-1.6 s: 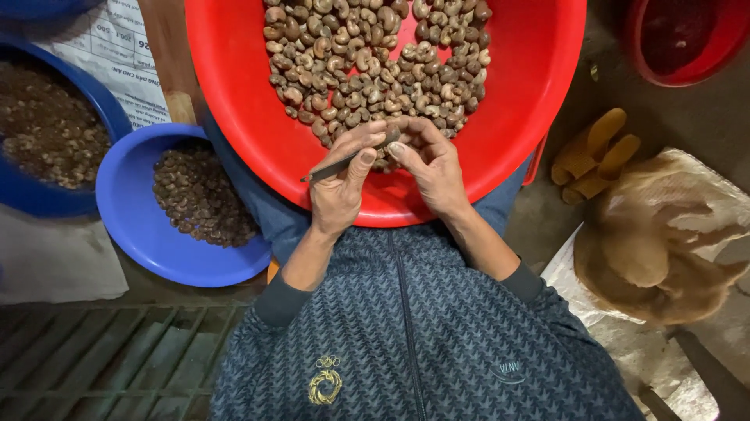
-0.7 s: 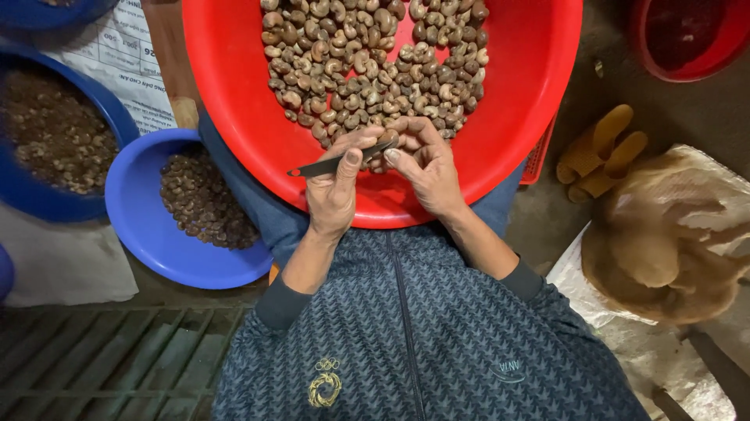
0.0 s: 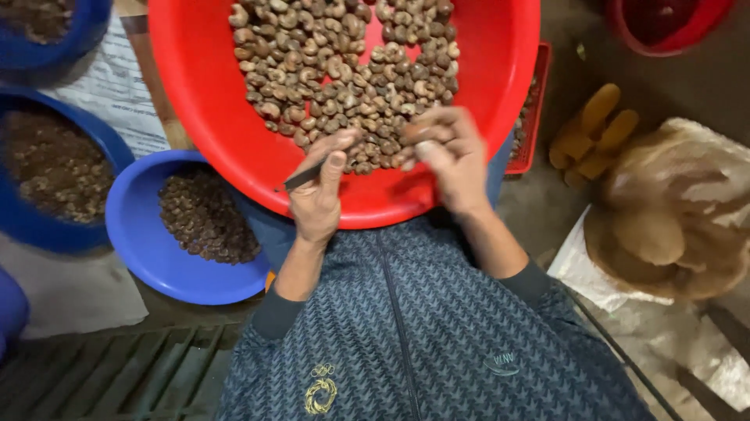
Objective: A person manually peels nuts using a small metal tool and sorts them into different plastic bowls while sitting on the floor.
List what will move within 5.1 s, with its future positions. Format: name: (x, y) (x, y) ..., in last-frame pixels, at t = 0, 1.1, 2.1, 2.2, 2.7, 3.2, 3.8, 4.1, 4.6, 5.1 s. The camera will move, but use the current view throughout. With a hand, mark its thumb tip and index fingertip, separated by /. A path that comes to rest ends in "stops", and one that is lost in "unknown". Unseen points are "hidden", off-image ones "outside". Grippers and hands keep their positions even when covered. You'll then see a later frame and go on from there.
small dark metal peeling knife: (308, 174) (298, 162) (265, 178) (262, 183) (293, 186) (304, 182) stops
brown cashew nut: hidden hidden hidden (326, 79) (349, 135) (365, 143) (365, 147) (362, 153) stops
left hand: (342, 153)/(352, 142) (320, 147)/(334, 135) (283, 163)/(294, 146) (280, 159)/(290, 143) (321, 160)/(333, 143) (337, 164)/(348, 152) stops
right hand: (424, 144)/(425, 116) (473, 69)/(473, 33) (318, 57)/(326, 44) (318, 91)/(322, 83) (352, 144)/(344, 132) (372, 151)/(366, 138) (371, 158)/(368, 135) (367, 160)/(365, 138) stops

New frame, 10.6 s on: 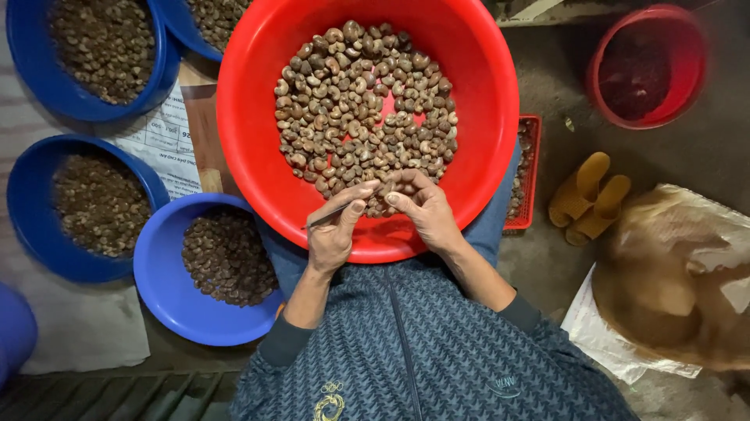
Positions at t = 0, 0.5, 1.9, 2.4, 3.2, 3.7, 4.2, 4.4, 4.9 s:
small dark metal peeling knife: (332, 215) (333, 214) (334, 213) (332, 214) (330, 214) (327, 214) (332, 210) (326, 206) (341, 202)
brown cashew nut: (384, 188) (385, 189) (385, 190) (385, 190) (381, 190) (381, 191) (382, 191) (455, 171) hidden
left hand: (365, 201)/(372, 193) (364, 198)/(373, 191) (364, 199)/(373, 191) (363, 199)/(372, 192) (362, 198)/(371, 190) (360, 198)/(369, 192) (360, 195)/(367, 187) (351, 191)/(360, 184) (369, 190)/(377, 184)
right hand: (391, 194)/(392, 177) (389, 195)/(391, 179) (389, 195)/(391, 181) (389, 196)/(391, 180) (388, 198)/(390, 179) (385, 199)/(389, 180) (390, 192)/(388, 178) (466, 166)/(469, 159) (541, 179)/(546, 179)

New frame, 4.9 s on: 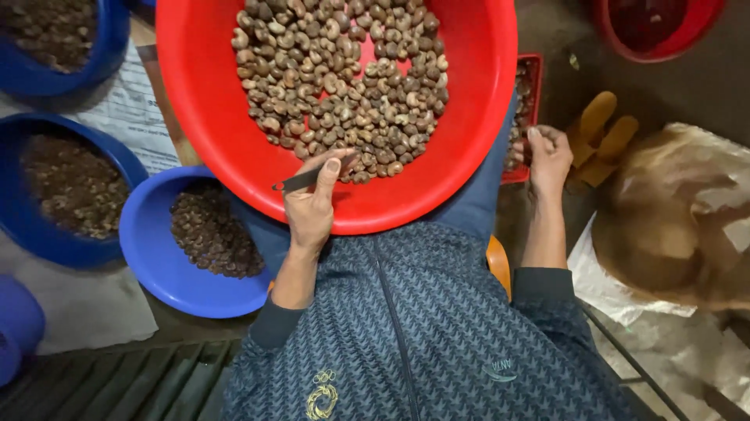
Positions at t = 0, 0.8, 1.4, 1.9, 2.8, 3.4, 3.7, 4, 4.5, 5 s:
small dark metal peeling knife: (308, 178) (305, 180) (302, 170) (307, 181) (303, 183) (293, 188) (294, 186) (304, 186) (305, 187) (304, 194)
left hand: (338, 161)/(347, 153) (328, 168)/(336, 154) (319, 156)/(329, 144) (330, 163)/(341, 150) (328, 164)/(340, 153) (324, 167)/(333, 154) (329, 165)/(335, 153) (335, 163)/(338, 152) (333, 165)/(340, 154) (336, 172)/(345, 160)
right hand: (533, 129)/(539, 129) (389, 13)/outside (385, 46)/(388, 21) (357, 159)/(357, 127) (349, 168)/(356, 137) (356, 160)/(367, 130) (355, 163)/(364, 137) (355, 161)/(361, 134) (358, 167)/(355, 147) (361, 165)/(360, 137)

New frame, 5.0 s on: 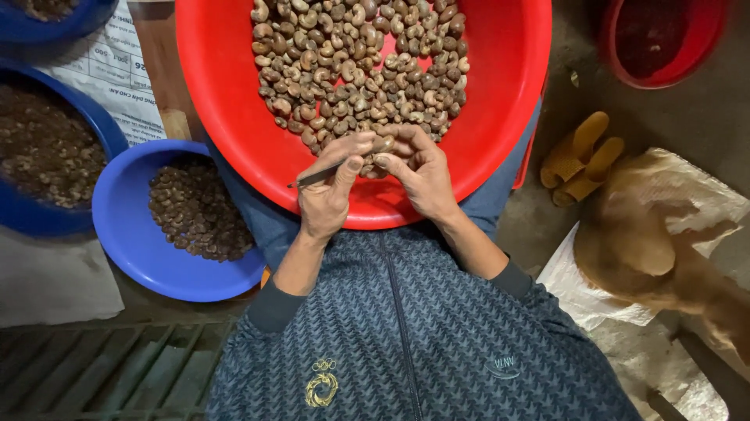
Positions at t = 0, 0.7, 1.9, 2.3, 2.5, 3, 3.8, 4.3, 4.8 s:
small dark metal peeling knife: (325, 174) (323, 174) (322, 173) (325, 171) (327, 170) (326, 166) (328, 165) (333, 154) (329, 157)
brown cashew nut: (382, 145) (381, 145) (375, 146) (380, 145) (385, 141) (385, 142) (388, 144) (578, 137) hidden
left hand: (362, 158)/(371, 147) (361, 157)/(367, 146) (362, 158)/(368, 146) (364, 156)/(372, 146) (366, 157)/(376, 144) (360, 154)/(371, 144) (358, 151)/(369, 140) (357, 144)/(365, 134) (353, 147)/(363, 137)
right hand: (381, 156)/(384, 128) (383, 158)/(384, 130) (377, 159)/(380, 132) (379, 157)/(384, 127) (385, 154)/(393, 125) (384, 155)/(392, 127) (390, 156)/(394, 130) (590, 141)/(607, 126) (552, 150)/(576, 140)

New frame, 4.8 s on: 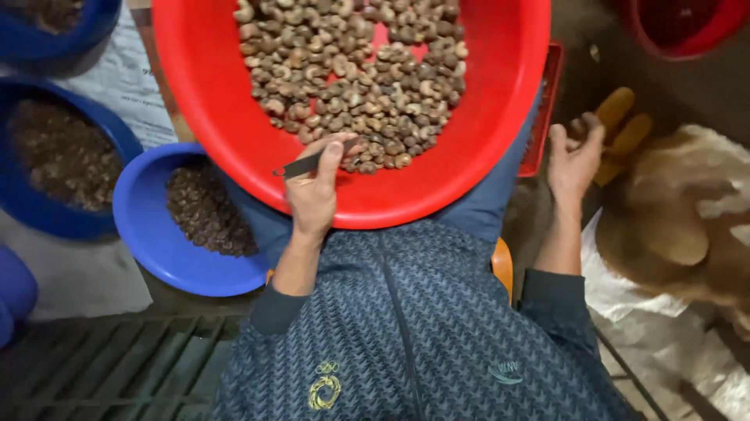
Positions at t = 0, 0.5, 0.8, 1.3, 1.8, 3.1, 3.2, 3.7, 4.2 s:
small dark metal peeling knife: (312, 161) (274, 184) (267, 191) (259, 186) (289, 180) (295, 169) (292, 170) (298, 165) (306, 164)
brown cashew nut: hidden hidden hidden (323, 54) (339, 135) (356, 142) stops
left hand: (335, 149)/(346, 138) (295, 168)/(303, 151) (287, 175)/(296, 159) (280, 168)/(290, 152) (323, 158)/(333, 143) (330, 155)/(341, 145) (326, 153)/(338, 144) (328, 151)/(337, 142) (336, 149)/(342, 141)
right hand: (558, 130)/(584, 116) (344, 37)/(332, 1) outside (326, 55)/(322, 40) (349, 148)/(348, 94) (357, 154)/(352, 120) (359, 155)/(353, 123) (363, 155)/(361, 127) (366, 156)/(364, 124)

